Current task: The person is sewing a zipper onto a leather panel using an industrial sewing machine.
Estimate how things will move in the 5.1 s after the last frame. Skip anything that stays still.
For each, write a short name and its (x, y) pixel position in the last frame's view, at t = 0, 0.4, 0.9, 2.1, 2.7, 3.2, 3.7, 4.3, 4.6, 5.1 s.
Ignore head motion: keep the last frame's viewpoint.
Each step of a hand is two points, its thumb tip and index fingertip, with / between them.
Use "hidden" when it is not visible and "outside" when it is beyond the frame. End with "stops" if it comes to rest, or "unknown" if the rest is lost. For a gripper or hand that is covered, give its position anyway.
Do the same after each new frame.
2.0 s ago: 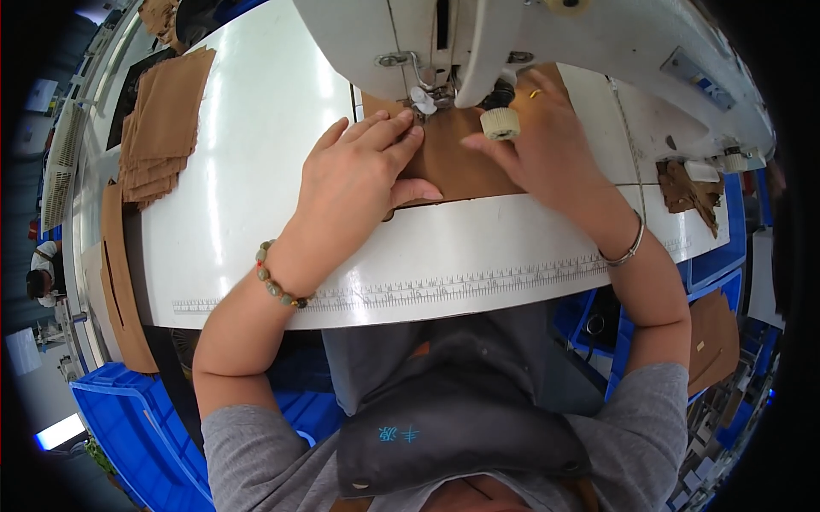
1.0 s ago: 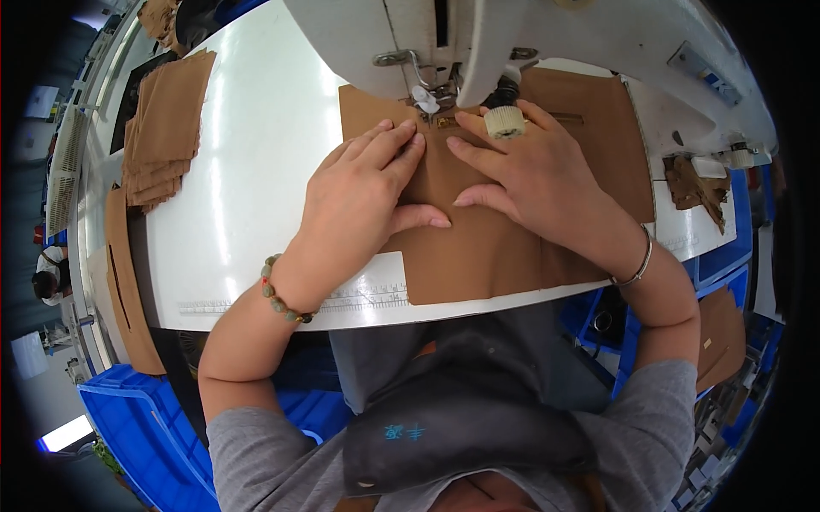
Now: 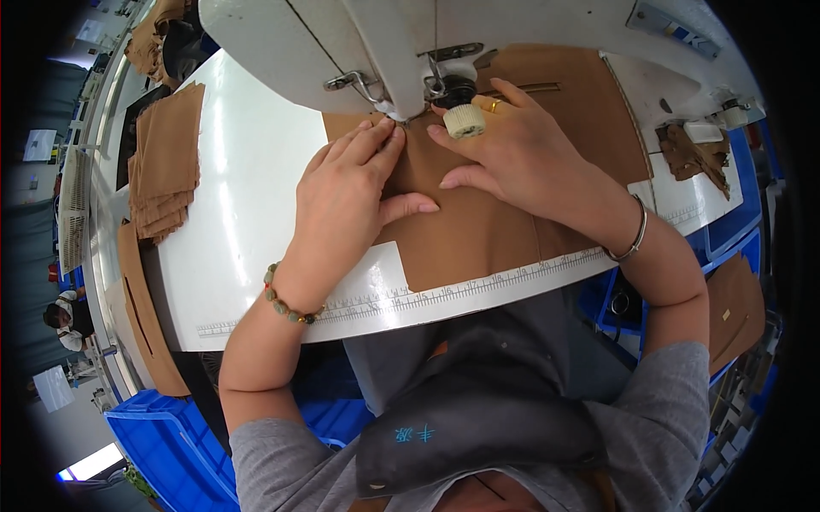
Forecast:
brown leather panel with sewn zipper: (493, 192) (493, 174) (491, 173) (497, 131) (490, 161) (505, 256) (506, 258) (482, 253) (477, 254) (499, 254)
red-handled thread snips: hidden hidden hidden hidden hidden hidden (661, 289) (472, 143) (443, 144) hidden
left hand: (430, 210)/(393, 136) (431, 208)/(394, 133) (429, 204)/(395, 128) (378, 163)/(367, 154) (465, 229)/(454, 159) (472, 360)/(473, 299) (473, 321)/(474, 289) (477, 320)/(477, 292) (472, 326)/(473, 295) (458, 319)/(464, 295)
right hand: (444, 179)/(437, 127) (504, 49)/(493, 53) (489, 91)/(505, 90) (314, 270)/(286, 229) (591, 242)/(590, 219) (595, 309)/(603, 315) (654, 307)/(645, 300) (482, 158)/(493, 141) (460, 154)/(472, 138) (588, 163)/(602, 150)

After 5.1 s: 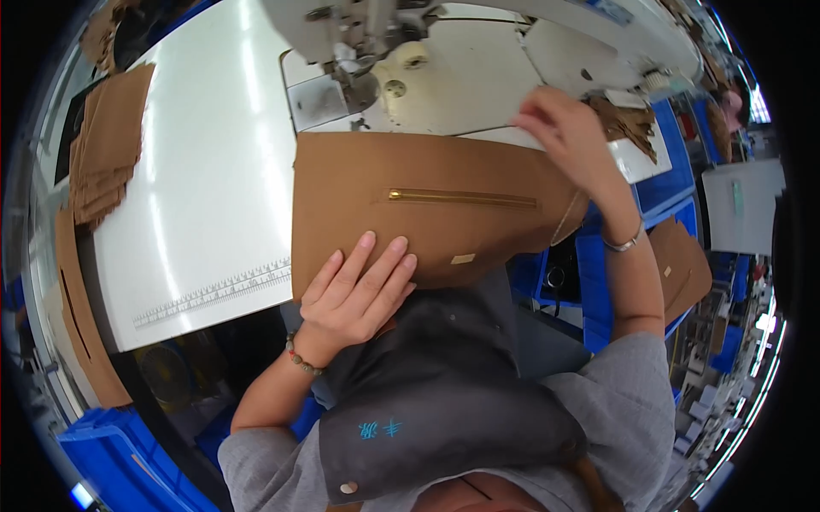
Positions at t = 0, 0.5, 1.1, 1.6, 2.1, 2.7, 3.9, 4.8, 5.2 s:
brown leather panel with sewn zipper: (436, 211) (642, 149) (681, 268) stops
brown zipper with gold teeth: hidden hidden hidden (654, 132) (462, 194) (392, 210) (400, 211) (416, 201) (409, 193)
brown fabric lining piece: (115, 122) (115, 122) (115, 122) (115, 122) (115, 122) (115, 122) (246, 160) (380, 198) (379, 199)
left hand: (401, 280)/(404, 253) (270, 288)/(229, 250) (260, 251)/(233, 221) (276, 258)/(249, 224) (340, 213)/(330, 158) (345, 132)/(336, 89) (302, 230)/(282, 226) (331, 190)/(342, 175) (331, 175)/(339, 138)
right hand: (515, 126)/(528, 117) (723, 213)/(714, 196) (672, 205)/(674, 204) (675, 137)/(679, 125) (466, 174)/(451, 155) (395, 171)/(383, 158) (381, 175)/(352, 158) (398, 152)/(361, 131) (382, 163)/(365, 133)

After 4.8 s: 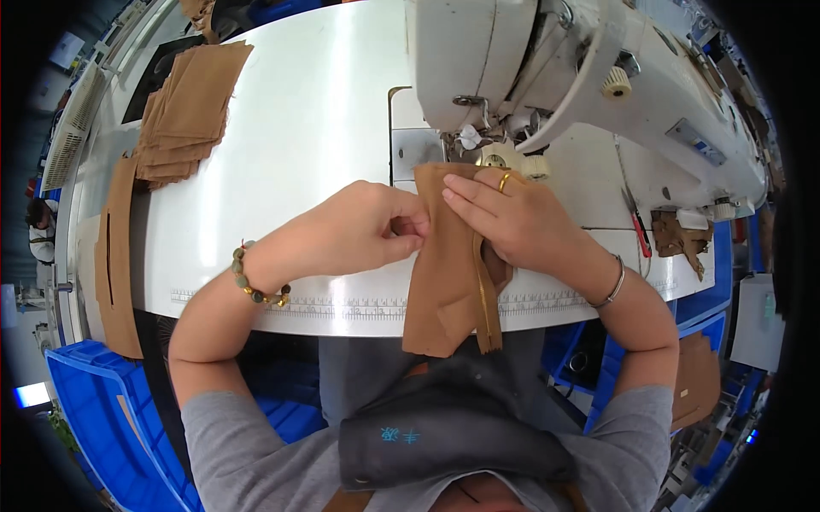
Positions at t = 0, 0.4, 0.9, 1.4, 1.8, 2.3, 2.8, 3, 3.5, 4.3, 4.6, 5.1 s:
brown zipper with gold teeth: (483, 275) (480, 267) (480, 264) (483, 263) (491, 245) (500, 267) (489, 341) (484, 353) (470, 381) (468, 243) (463, 241) (461, 242)
brown fabric lining piece: (451, 262) (451, 264) (451, 262) (453, 262) (460, 248) (467, 246) (475, 232) (475, 232) (477, 235) (488, 254) stops
left hand: (410, 243)/(423, 232) (413, 228)/(431, 197) (418, 228)/(440, 199) (426, 228)/(445, 183) (431, 211)/(449, 164) (419, 304)/(447, 282) (407, 335)/(443, 320) (414, 341)/(441, 327) (419, 312)/(449, 282) (443, 261)/(442, 200) (451, 268)/(443, 193) (437, 264)/(440, 188)
right hand: (480, 223)/(452, 194) (463, 231)/(455, 197) (479, 213)/(471, 198) (480, 216)/(457, 192) (482, 195)/(468, 174) (485, 217)/(461, 210) (479, 337)/(461, 317) (479, 356)/(463, 334) (474, 363)/(463, 340) (472, 221)/(457, 191) (471, 227)/(455, 197) (467, 222)/(460, 199)

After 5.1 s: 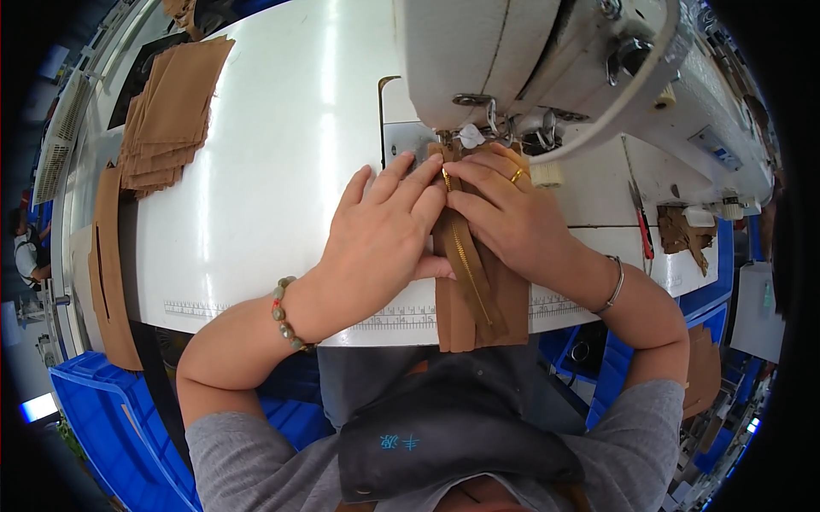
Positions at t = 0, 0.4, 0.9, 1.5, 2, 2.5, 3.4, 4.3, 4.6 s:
brown zipper with gold teeth: (460, 243) (458, 240) (458, 244) (455, 244) (460, 241) (465, 232) (469, 222) (461, 230) (463, 232)
brown fabric lining piece: (487, 256) (487, 257) (487, 259) (485, 261) (486, 260) (489, 254) (494, 230) (493, 238) (495, 237)
left hand: (436, 266)/(437, 186) (436, 265)/(439, 186) (437, 268)/(436, 185) (439, 270)/(435, 184) (448, 270)/(440, 180) (449, 260)/(446, 175) (439, 276)/(464, 234) (437, 291)/(456, 245) (444, 302)/(463, 260)
right hand: (467, 221)/(459, 197) (469, 228)/(457, 199) (465, 228)/(457, 205) (466, 234)/(452, 200) (471, 242)/(455, 200) (474, 232)/(458, 193) (479, 327)/(474, 303) (475, 336)/(472, 329) (472, 341)/(463, 335)

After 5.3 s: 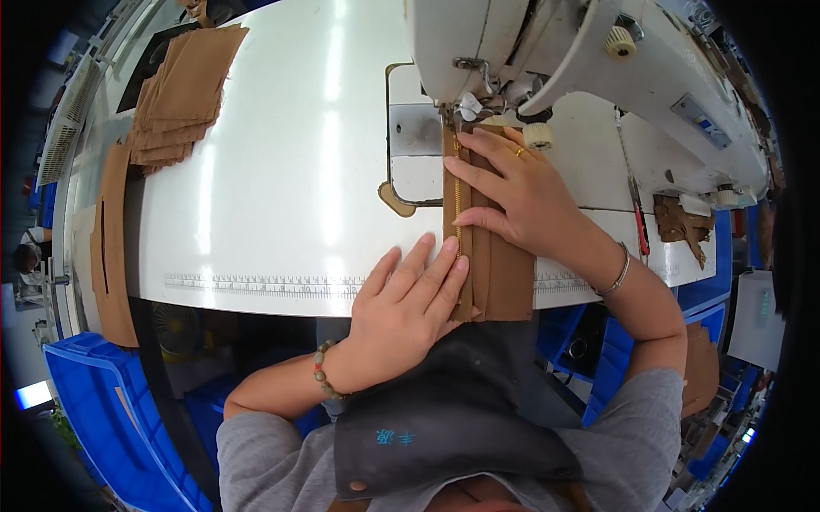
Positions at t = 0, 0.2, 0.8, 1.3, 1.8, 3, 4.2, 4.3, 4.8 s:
brown zipper with gold teeth: (459, 211) (457, 212) (465, 217) (464, 210) hidden (450, 248) (459, 219) stops
brown fabric lining piece: (491, 237) (488, 222) (491, 216) (493, 217) (506, 284) (519, 288) hidden hidden hidden
brown leather panel with slot: (111, 246) (111, 246) (107, 257) (89, 225) (416, 251) (418, 279) (417, 237) stops
left hand: (459, 312)/(461, 259) (452, 323)/(459, 285) (145, 234)/(126, 224) (98, 249)/(88, 222) (462, 339)/(495, 233) (436, 177)/(442, 138) (429, 183)/(438, 140) (429, 184)/(441, 143) (419, 186)/(445, 154)
right hand: (456, 220)/(452, 161) (452, 249)/(454, 164) (464, 255)/(459, 162) (466, 258)/(460, 162) (461, 234)/(456, 159) (472, 220)/(462, 165) (468, 243)/(456, 164) stops

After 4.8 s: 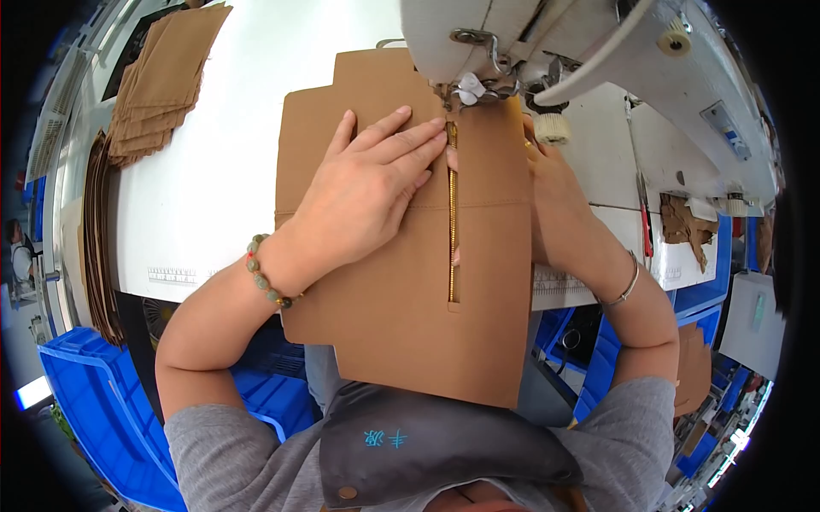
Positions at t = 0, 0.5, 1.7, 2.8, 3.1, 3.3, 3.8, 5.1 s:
brown fabric lining piece: hidden (527, 287) (524, 283) (529, 280) (529, 279) (529, 279) (531, 248) (530, 271)
left hand: (411, 173)/(441, 138) (410, 168)/(439, 136) (434, 183)/(438, 137) (437, 183)/(439, 134) (438, 182)/(441, 132) (438, 181)/(440, 133) (441, 177)/(441, 127) (440, 190)/(445, 143)
right hand: (464, 237)/(455, 152) (475, 215)/(451, 154) (452, 204)/(456, 141) (456, 199)/(460, 145) (454, 200)/(458, 145) (455, 198)/(460, 145) (567, 81)/(551, 71) (474, 160)/(461, 137)

